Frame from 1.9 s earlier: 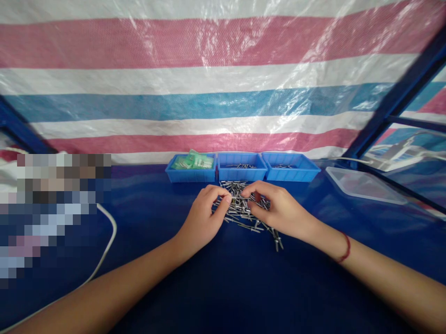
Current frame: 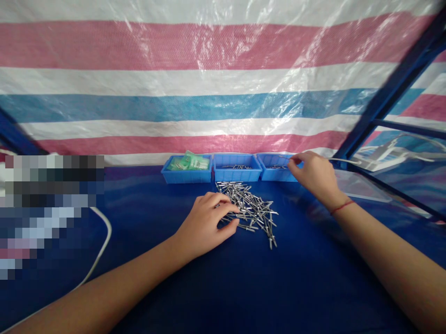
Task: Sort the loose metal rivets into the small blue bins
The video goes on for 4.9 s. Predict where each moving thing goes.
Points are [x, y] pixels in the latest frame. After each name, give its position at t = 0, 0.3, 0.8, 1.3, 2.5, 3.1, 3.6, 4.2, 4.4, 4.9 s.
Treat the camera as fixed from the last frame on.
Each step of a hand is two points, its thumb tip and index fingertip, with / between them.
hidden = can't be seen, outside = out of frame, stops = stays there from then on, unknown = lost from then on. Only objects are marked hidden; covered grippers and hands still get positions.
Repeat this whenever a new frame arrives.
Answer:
silver blind rivet: hidden hidden [231, 205] [234, 202] [241, 196] [294, 160] hidden hidden hidden hidden
silver blind rivet: hidden hidden hidden hidden hidden [223, 218] [224, 207] [232, 193] [235, 201] [235, 200]
left hand: [236, 220]/[240, 214] [239, 224]/[239, 226] [228, 208]/[230, 212] [231, 206]/[232, 203] [230, 205]/[231, 201] [218, 219]/[219, 218] [224, 209]/[223, 214] [226, 198]/[228, 196] [231, 204]/[235, 200] [233, 206]/[235, 203]
right hand: [291, 161]/[290, 160] [281, 163]/[281, 154] [244, 202]/[241, 204] [238, 206]/[233, 209] [244, 199]/[243, 200] [295, 161]/[294, 158] [251, 191]/[246, 192] [240, 200]/[239, 205] [239, 205]/[240, 210] [239, 203]/[237, 204]

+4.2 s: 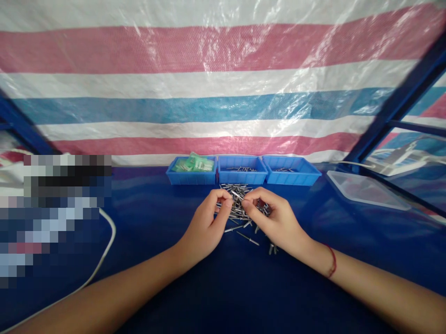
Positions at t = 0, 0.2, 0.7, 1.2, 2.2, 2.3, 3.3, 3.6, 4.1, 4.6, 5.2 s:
silver blind rivet: hidden hidden hidden hidden [209, 224] [215, 221] [227, 200] [228, 200] [230, 193] hidden hidden
left hand: [230, 201]/[233, 200] [236, 208]/[239, 204] [237, 209]/[239, 207] [234, 207]/[234, 206] [205, 221]/[207, 224] [209, 217]/[210, 222] [227, 202]/[227, 198] [227, 201]/[226, 201] [225, 200]/[227, 198] [236, 231]/[235, 225] [232, 213]/[231, 215]
right hand: [244, 204]/[243, 208] [244, 208]/[245, 214] [244, 207]/[242, 208] [244, 208]/[240, 210] [265, 176]/[262, 171] [254, 186]/[253, 184] [228, 207]/[232, 213] [228, 208]/[231, 212] [234, 198]/[233, 200] [296, 163]/[297, 161] [261, 181]/[257, 177]

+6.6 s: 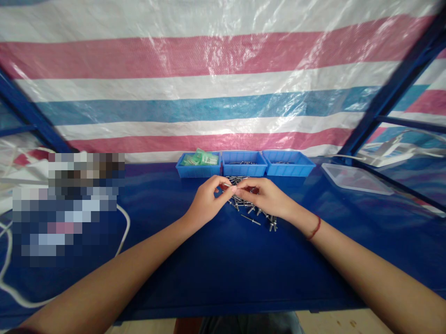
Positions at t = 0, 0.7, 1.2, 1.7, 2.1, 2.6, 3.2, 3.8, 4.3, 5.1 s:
silver blind rivet: [234, 187] [282, 163] hidden hidden hidden hidden hidden hidden hidden hidden
silver blind rivet: hidden hidden [230, 196] [236, 191] [237, 189] [239, 178] [280, 163] hidden hidden hidden
silver blind rivet: hidden hidden hidden hidden hidden hidden hidden [235, 200] [235, 191] [235, 185]
left hand: [233, 188]/[232, 188] [231, 205]/[230, 200] [229, 191]/[232, 194] [235, 191]/[238, 195] [235, 193]/[238, 194] [236, 191]/[234, 178] [233, 208]/[238, 209] [236, 204]/[233, 205] [235, 197]/[237, 188] [231, 186]/[233, 186]
right hand: [236, 191]/[234, 196] [286, 156]/[281, 165] [245, 185]/[243, 186] [237, 191]/[236, 191] [239, 189]/[239, 191] [250, 178]/[248, 183] [289, 157]/[285, 164] [243, 192]/[247, 197] [243, 190]/[243, 195] [237, 188]/[239, 194]

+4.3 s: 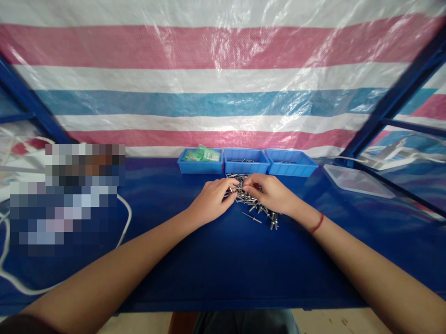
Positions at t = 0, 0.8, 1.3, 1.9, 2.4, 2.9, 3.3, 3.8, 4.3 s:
silver blind rivet: [237, 188] [237, 182] [238, 182] [290, 152] hidden hidden hidden hidden hidden
left hand: [236, 194]/[240, 185] [234, 182]/[235, 183] [234, 183]/[235, 184] [229, 192]/[236, 183] [235, 196]/[235, 199] [235, 181]/[236, 182] [237, 181]/[236, 179] [235, 178]/[235, 178] [236, 182]/[237, 182]
right hand: [245, 188]/[245, 192] [240, 185]/[241, 191] [241, 184]/[240, 187] [292, 149]/[289, 153] [280, 160]/[276, 162] [235, 194]/[234, 190] [234, 190]/[235, 195] [236, 187]/[235, 189] [246, 176]/[247, 183]

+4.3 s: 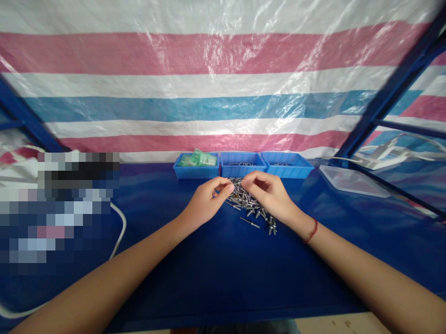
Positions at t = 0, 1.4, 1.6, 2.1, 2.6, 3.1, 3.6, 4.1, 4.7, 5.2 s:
silver blind rivet: hidden [234, 187] [235, 186] [235, 185] [241, 172] [286, 165] hidden hidden hidden hidden
silver blind rivet: hidden hidden hidden hidden hidden hidden [237, 209] [235, 193] [233, 189] [233, 190]
left hand: [232, 187]/[233, 187] [232, 190]/[234, 193] [232, 189]/[235, 193] [234, 191]/[234, 190] [236, 192]/[234, 185] [242, 216]/[243, 213] [235, 210]/[241, 206] [235, 196]/[237, 198] [233, 189]/[231, 184] [232, 188]/[232, 188]
right hand: [243, 181]/[244, 188] [237, 187]/[237, 188] [238, 186]/[238, 188] [238, 186]/[238, 186] [243, 180]/[242, 184] [289, 159]/[290, 165] [263, 165]/[262, 169] [236, 198]/[236, 201] stops

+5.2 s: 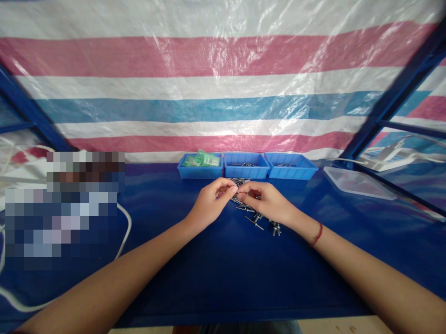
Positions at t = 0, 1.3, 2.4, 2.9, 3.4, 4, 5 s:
silver blind rivet: [254, 223] [257, 230] [239, 190] [240, 190] [245, 184] hidden hidden
silver blind rivet: hidden hidden [243, 213] [243, 213] [243, 213] [245, 212] [239, 188]
left hand: [236, 188]/[236, 188] [253, 224]/[256, 224] [238, 191]/[238, 190] [237, 190]/[238, 190] [236, 189]/[237, 189] [245, 212]/[243, 213] [236, 189]/[236, 187]
right hand: [238, 196]/[237, 199] [292, 162]/[290, 158] [240, 195]/[237, 201] [241, 196]/[237, 197] [244, 186]/[244, 186] [295, 162]/[297, 155] [241, 192]/[239, 200]

